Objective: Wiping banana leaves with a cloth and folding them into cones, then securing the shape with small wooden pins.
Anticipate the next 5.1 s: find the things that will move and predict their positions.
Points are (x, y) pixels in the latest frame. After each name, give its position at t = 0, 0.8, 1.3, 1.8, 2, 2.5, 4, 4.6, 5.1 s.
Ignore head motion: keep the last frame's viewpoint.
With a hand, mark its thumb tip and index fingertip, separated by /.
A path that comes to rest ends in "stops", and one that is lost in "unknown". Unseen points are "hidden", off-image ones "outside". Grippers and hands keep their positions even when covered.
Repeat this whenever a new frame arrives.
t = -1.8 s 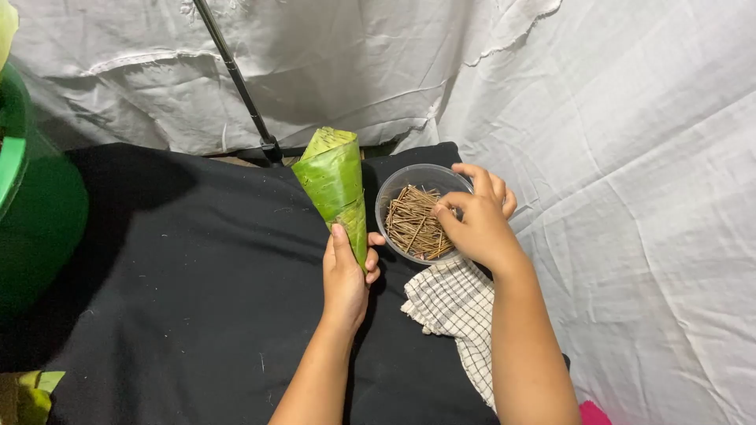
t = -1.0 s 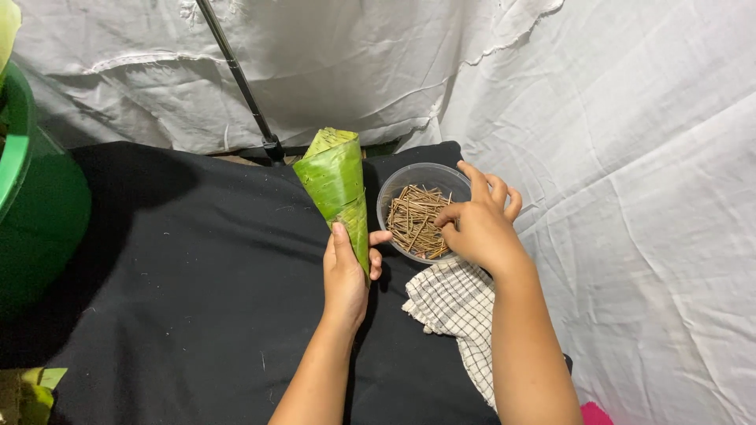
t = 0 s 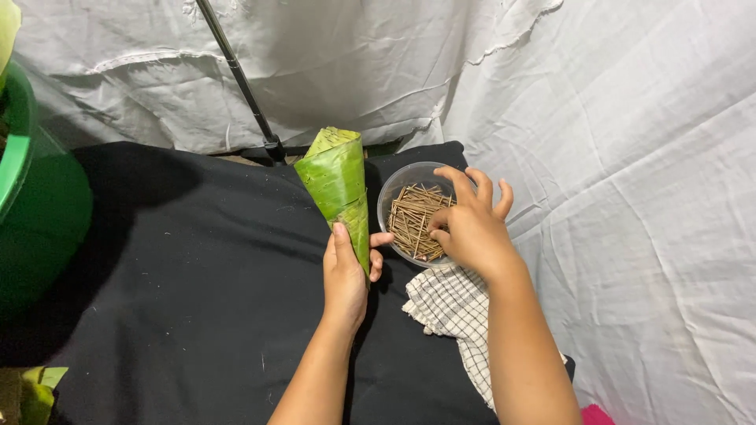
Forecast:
small wooden pin: hidden (427, 219) (378, 223) (369, 221) (363, 225) (360, 230) (378, 217) stops
left hand: (328, 219)/(361, 216) (329, 219)/(365, 218) (318, 223)/(366, 225) (315, 225)/(362, 236) (317, 227)/(365, 236) (329, 229)/(362, 232) (379, 231)/(372, 227) (372, 231)/(374, 227) (371, 231)/(380, 230)
right hand: (435, 239)/(434, 237) (434, 219)/(424, 208) (378, 221)/(377, 216) (378, 219)/(377, 217) (373, 225)/(379, 216) (374, 227)/(372, 227) (388, 212)/(390, 218) stops

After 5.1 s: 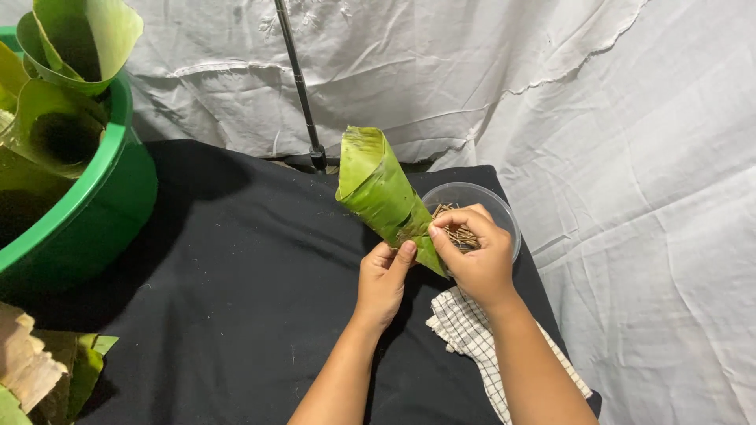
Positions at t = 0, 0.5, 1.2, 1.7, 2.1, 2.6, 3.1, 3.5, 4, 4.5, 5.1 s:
green banana leaf cone: (384, 198) (383, 194) (381, 198) (381, 196) (392, 206) (393, 207) (390, 204) (386, 206) (380, 195) (365, 197) (323, 214)
left hand: (411, 242)/(419, 243) (406, 241)/(417, 242) (413, 243)/(416, 240) (411, 244)/(415, 239) (420, 252)/(418, 242) (421, 249)/(421, 241) (419, 253)/(420, 241) (422, 254)/(420, 239) (418, 246)/(407, 229) (396, 231)/(393, 215) (328, 257)/(362, 208)
right hand: (432, 229)/(437, 228) (429, 230)/(433, 225) (430, 225)/(430, 224) (426, 230)/(430, 228) (437, 226)/(440, 224) (435, 228)/(439, 222) (428, 239)/(432, 231) (427, 244)/(428, 236) (434, 233)/(435, 214) (419, 250)/(423, 214) (392, 282)/(389, 252)

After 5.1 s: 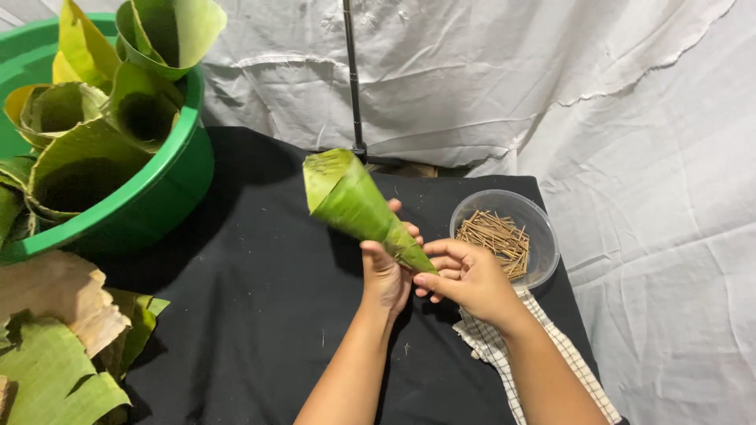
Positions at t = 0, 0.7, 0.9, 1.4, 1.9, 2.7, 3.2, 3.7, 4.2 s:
green banana leaf cone: (359, 208) (337, 220) (341, 224) (340, 221) (352, 222) (351, 223) (346, 223) (351, 223) (362, 221)
left hand: (363, 249)/(396, 205) (301, 241)/(357, 201) (298, 247)/(340, 198) (333, 231)/(344, 195) (341, 226)/(353, 213) (330, 226)/(346, 189) (333, 226)/(349, 191) (323, 224)/(343, 191) (353, 225)/(357, 191)
right hand: (422, 280)/(420, 250) (414, 277)/(401, 258) (424, 262)/(418, 241) (432, 251)/(417, 237) (441, 253)/(441, 231) (435, 268)/(425, 252) (424, 263)/(425, 247) (429, 263)/(427, 241) (437, 261)/(436, 230)

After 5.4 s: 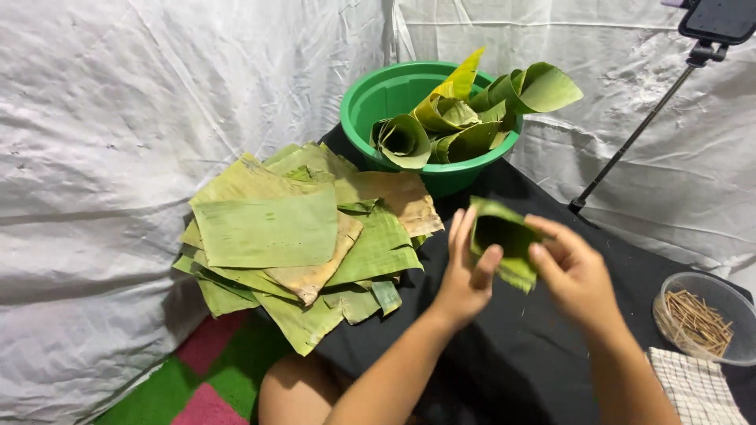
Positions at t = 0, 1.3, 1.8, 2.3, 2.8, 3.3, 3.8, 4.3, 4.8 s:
green banana leaf cone: (504, 243) (405, 104) stops
yellow-tipped banana leaf piece: (380, 192) (380, 192) (380, 192) (380, 192) (405, 210) (428, 238) (422, 280) (450, 267) (447, 275)
green banana leaf piece: (376, 248) (376, 248) (376, 248) (326, 247) (354, 252) (369, 280) (348, 244) (352, 254) (356, 265)
left hand: (502, 255)/(495, 226) (385, 271)/(388, 250) (287, 305)/(285, 255) (303, 298)/(288, 250) (290, 297)/(313, 264) (289, 301)/(325, 287) (260, 261)/(273, 246) (261, 272)/(284, 268) (329, 286)/(347, 276)
right hand: (534, 256)/(530, 223) (408, 228)/(400, 220) (340, 278)/(335, 272) (370, 249)/(383, 231) (425, 262)/(423, 257) (461, 289)/(468, 276) (482, 299)/(489, 270) (507, 303)/(518, 270) (493, 320)/(498, 267)

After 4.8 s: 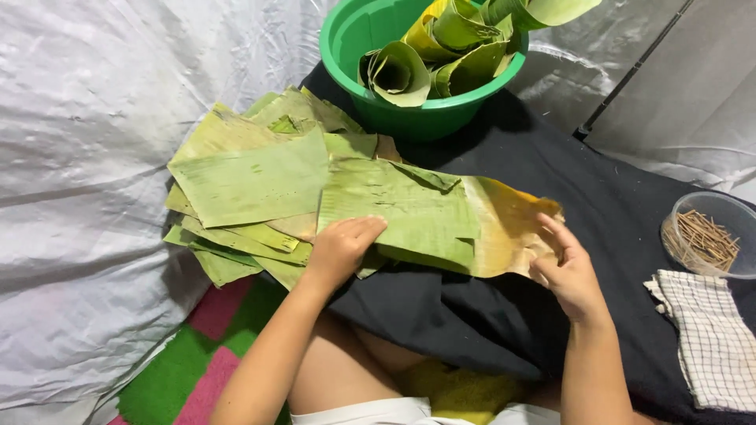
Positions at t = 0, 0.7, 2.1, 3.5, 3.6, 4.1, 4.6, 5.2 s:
yellow-tipped banana leaf piece: (490, 222) (451, 214) (508, 191) (563, 273) (570, 272) (561, 273) (584, 280) (548, 271)
green banana leaf piece: (399, 210) (274, 212) (279, 200) stops
narrow banana leaf strip: hidden hidden (476, 292) outside outside stops
white checkered cloth: (709, 336) (709, 336) (709, 336) (709, 336) (709, 336) outside (526, 259) (659, 295)
left hand: (370, 231)/(389, 221) (225, 205)/(244, 190) (406, 241)/(403, 232) (504, 271)/(478, 223) (500, 269)/(484, 207) (467, 262)/(477, 238) (470, 278)/(462, 244) (468, 278)/(466, 239)
right hand: (534, 267)/(543, 215) (539, 245)/(541, 203) (503, 268)/(519, 241) outside (717, 361)/(737, 342) outside (484, 255)/(485, 234) (602, 291)/(602, 261)

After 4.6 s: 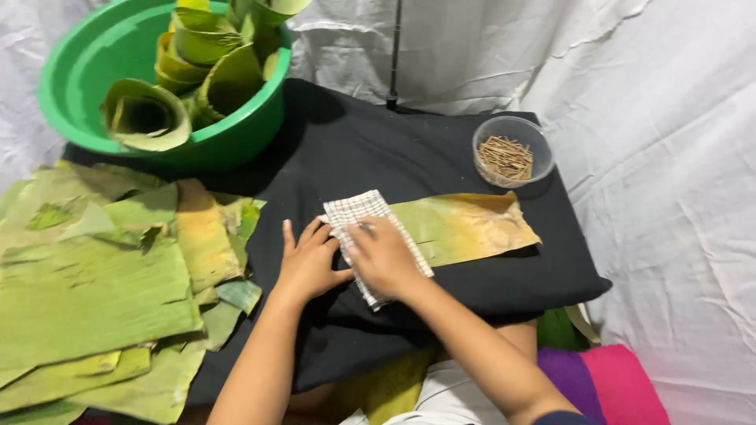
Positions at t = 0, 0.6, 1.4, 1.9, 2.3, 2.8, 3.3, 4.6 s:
yellow-tipped banana leaf piece: (446, 230) (415, 237) (415, 225) (411, 230) (407, 233) (419, 225) (388, 232) (413, 230)
white checkered cloth: (376, 246) (487, 227) (562, 240) (562, 240) (536, 221) (330, 251) (421, 221) (570, 249)
left hand: (355, 274)/(337, 245) (350, 278)/(336, 239) (347, 252)/(356, 245) (324, 227)/(312, 212) (335, 272)/(331, 245) (320, 272)/(317, 253) (331, 271)/(326, 244) (340, 267)/(335, 206)
right hand: (354, 249)/(349, 228) (467, 230)/(458, 205) (469, 269)/(465, 226) (491, 199)/(497, 191) (529, 230)/(529, 216) (343, 242)/(347, 237) (413, 228)/(424, 196) (482, 194)/(476, 182)

